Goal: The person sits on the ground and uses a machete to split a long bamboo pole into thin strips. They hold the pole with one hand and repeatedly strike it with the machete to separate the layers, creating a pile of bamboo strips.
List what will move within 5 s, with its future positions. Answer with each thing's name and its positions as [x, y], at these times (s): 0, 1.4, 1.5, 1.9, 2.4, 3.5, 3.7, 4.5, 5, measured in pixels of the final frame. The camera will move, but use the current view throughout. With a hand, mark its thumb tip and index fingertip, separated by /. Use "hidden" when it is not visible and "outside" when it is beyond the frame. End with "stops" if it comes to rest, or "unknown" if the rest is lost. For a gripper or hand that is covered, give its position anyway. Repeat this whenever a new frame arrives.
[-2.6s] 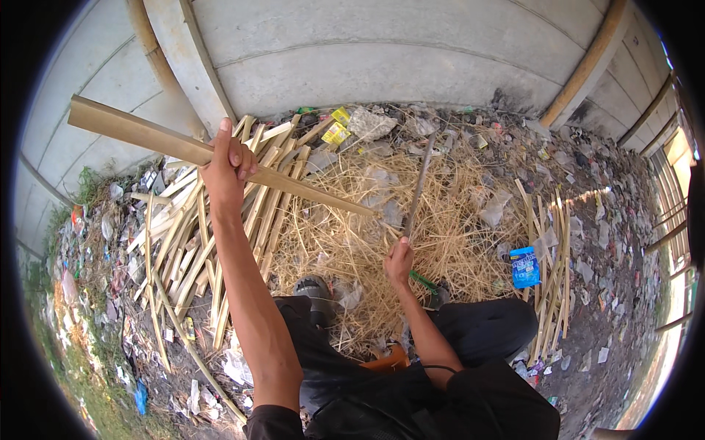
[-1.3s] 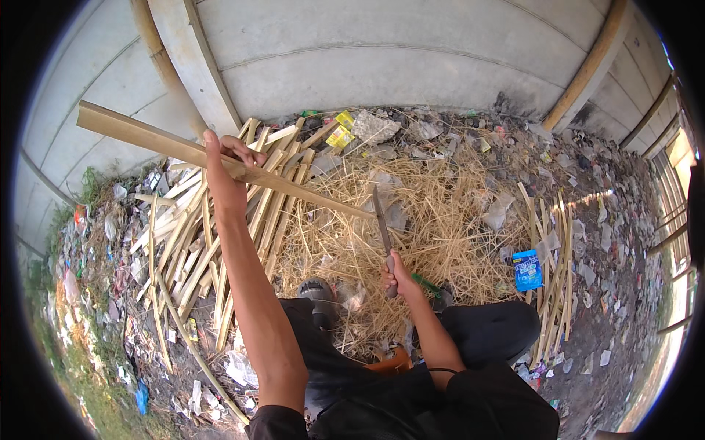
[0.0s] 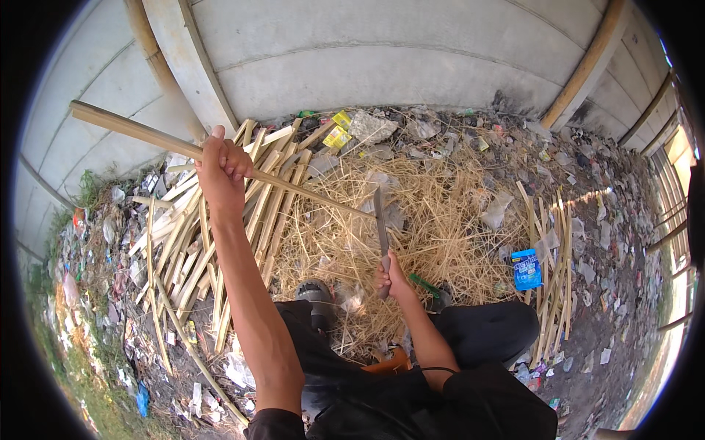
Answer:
long flat bamboo strip: [262, 177] [264, 181] [259, 187] [260, 184] [263, 185] [268, 179] [273, 179] [276, 170] [268, 177]
machete: [382, 235] [414, 206] [380, 232] [412, 201] [386, 241] [414, 221] [418, 223] [403, 227] [440, 185]
left hand: [218, 127]/[217, 164] [218, 146]/[214, 172] [215, 153]/[211, 178] [216, 155]/[210, 176] [219, 156]/[213, 175] [218, 159]/[209, 128] [227, 156]/[218, 137] [189, 140]/[235, 129] [179, 124]/[203, 143]
right hand: [391, 247]/[383, 267] [403, 241]/[392, 258] [386, 252]/[381, 273] [417, 218]/[399, 238] [391, 254]/[381, 273] [411, 247]/[399, 265] [414, 247]/[401, 266] [387, 258]/[391, 269] [402, 229]/[407, 240]

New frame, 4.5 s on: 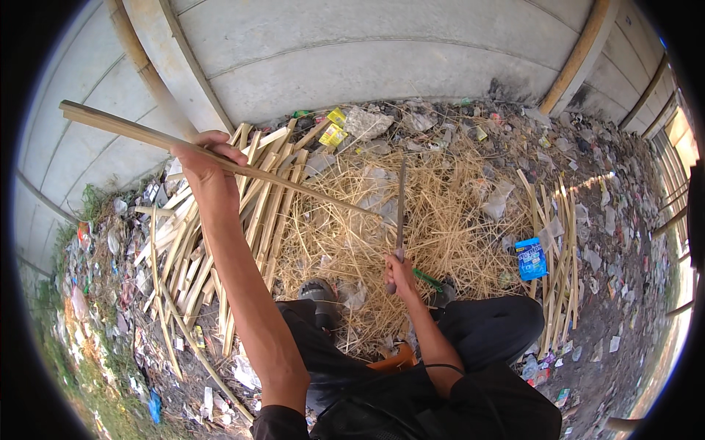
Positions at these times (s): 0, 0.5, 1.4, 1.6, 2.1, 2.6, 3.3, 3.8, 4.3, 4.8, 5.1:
long flat bamboo strip: [261, 175] [256, 182] [249, 195] [251, 193] [248, 193] [255, 187] [249, 190] [246, 196] [243, 192] stops
machete: [400, 222] [434, 177] [406, 181] [417, 189] [376, 234] [431, 190] [395, 192] [378, 240] [378, 238] [442, 173] [374, 238]
left hand: [173, 154]/[219, 138] [165, 138]/[191, 154] [157, 159]/[181, 169] [159, 158]/[182, 170] [164, 153]/[187, 168] [172, 143]/[195, 158] [170, 149]/[194, 167] [168, 156]/[188, 176] [176, 148]/[198, 165] [175, 148]/[198, 165] [175, 150]/[192, 168]
right hand: [386, 254]/[390, 265] [398, 225]/[403, 235] [394, 225]/[395, 238] [383, 239]/[385, 247] [371, 264]/[375, 271] [394, 236]/[397, 243] [381, 238]/[385, 245] [372, 273]/[379, 276] [376, 263]/[382, 273] [394, 223]/[394, 234] [369, 269]/[376, 274]

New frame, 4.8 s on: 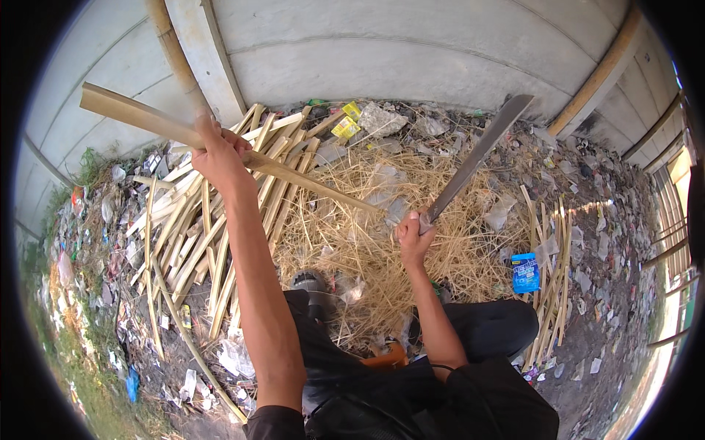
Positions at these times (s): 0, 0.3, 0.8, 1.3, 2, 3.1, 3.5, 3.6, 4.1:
long flat bamboo strip: [268, 166] [265, 169] [265, 169] [273, 163] [272, 163] [277, 153] [300, 174] [302, 178] [291, 179]
machete: [460, 178] [380, 234] [385, 235] [411, 179] [386, 234] [417, 220] [454, 185] [456, 188] [442, 184]
left hand: [206, 107]/[226, 130] [203, 111]/[218, 133] [202, 113]/[216, 133] [213, 102]/[228, 125] [209, 103]/[224, 126] [199, 112]/[204, 132] [147, 192]/[154, 188] [145, 197]/[152, 190] [140, 204]/[146, 199]
right hand: [408, 220]/[406, 231] [372, 265]/[379, 270] [375, 261]/[380, 268] [412, 216]/[400, 230] [390, 250]/[384, 269] [408, 244]/[410, 250] [421, 234]/[426, 235] [425, 234]/[433, 234] [423, 240]/[428, 240]

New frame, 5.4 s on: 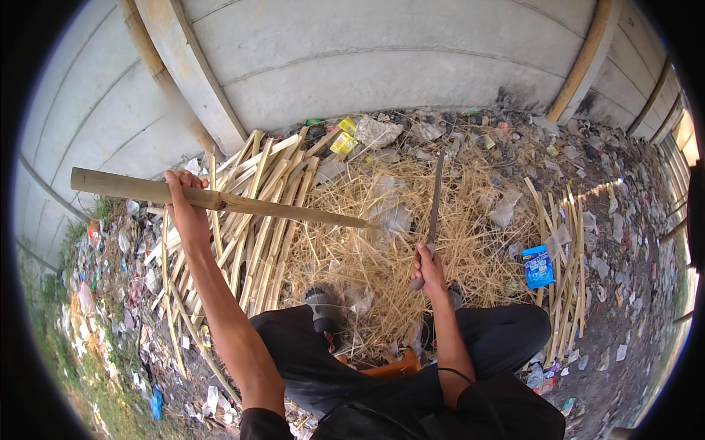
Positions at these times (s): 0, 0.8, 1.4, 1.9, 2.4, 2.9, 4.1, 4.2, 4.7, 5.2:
long flat bamboo strip: [253, 207] [244, 213] [301, 264] [301, 281] [297, 274] [252, 260] [265, 193] [266, 196] [273, 199] [261, 204]
machete: [434, 218] [418, 245] [429, 256] [429, 256] [429, 256] [422, 246] [431, 224] [430, 218] [403, 226] [396, 232]
left hand: [168, 174]/[184, 175] [128, 197]/[154, 213] [140, 300]/[156, 314] [164, 312]/[179, 324] [157, 309]/[173, 319] [147, 274]/[178, 258] [185, 142]/[198, 178] [183, 145]/[196, 182] [194, 150]/[203, 184] [187, 162]/[191, 187]
right hand: [421, 244]/[416, 254] [410, 276]/[418, 276] [481, 195]/[467, 188] [471, 189]/[461, 214] [456, 205]/[435, 206] [419, 279]/[433, 270] [425, 254]/[426, 263] [423, 252]/[423, 258] [400, 260]/[402, 268] [391, 261]/[393, 268]

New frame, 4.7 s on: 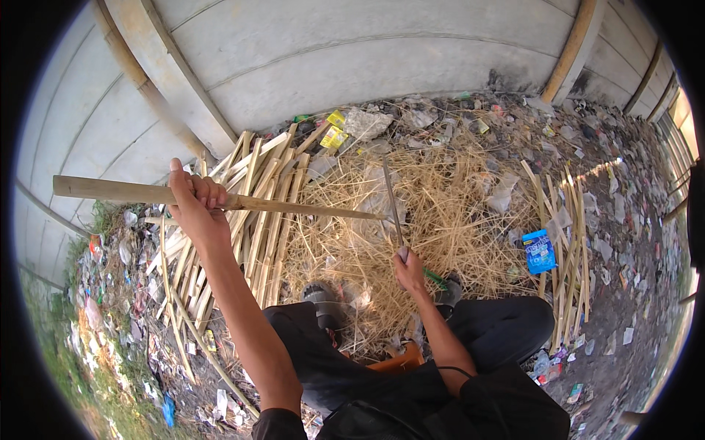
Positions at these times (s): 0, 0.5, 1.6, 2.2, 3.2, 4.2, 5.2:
long flat bamboo strip: [253, 203] [246, 208] [248, 212] stops
machete: [395, 219] [388, 226] [389, 220] [398, 207] [393, 198] [396, 236] [417, 173]
left hand: [172, 163]/[185, 196] [170, 174]/[177, 198] [172, 183]/[178, 205] [175, 185]/[178, 203] [174, 187]/[180, 204] [167, 185]/[179, 201] [163, 190]/[179, 205]
right hand: [396, 253]/[398, 261] [387, 254]/[389, 262] [388, 252]/[388, 257] [385, 251]/[387, 256] [386, 236]/[389, 245] [390, 254]/[393, 260] [399, 220]/[399, 230]

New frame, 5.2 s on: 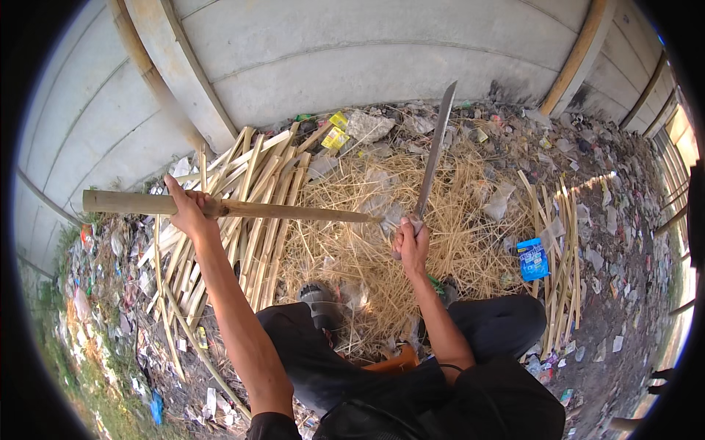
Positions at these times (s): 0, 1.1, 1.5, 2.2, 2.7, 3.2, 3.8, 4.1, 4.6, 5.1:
long flat bamboo strip: [251, 209] [253, 205] [253, 200] [245, 207] [252, 202] [253, 207] [252, 202] [254, 196] [259, 194] [274, 192]
machete: [428, 176] [392, 235] [424, 202] [383, 243] [447, 205] [446, 177] [410, 197] [434, 199] [395, 222] [480, 242]
left hand: [168, 176]/[183, 194] [171, 169]/[187, 185] [182, 163]/[189, 183] [189, 170]/[191, 190] [185, 161]/[188, 182] [170, 170]/[188, 188] [172, 167]/[191, 184] [180, 163]/[197, 179] [198, 147]/[215, 167] [202, 148]/[217, 170]
right hand: [404, 222]/[403, 231] [384, 261]/[386, 267] [396, 246]/[397, 252] [381, 267]/[385, 271] [395, 241]/[400, 247] [411, 222]/[415, 230] [395, 239]/[400, 243] [390, 251]/[395, 254] [387, 257]/[393, 265] [454, 251]/[451, 258]

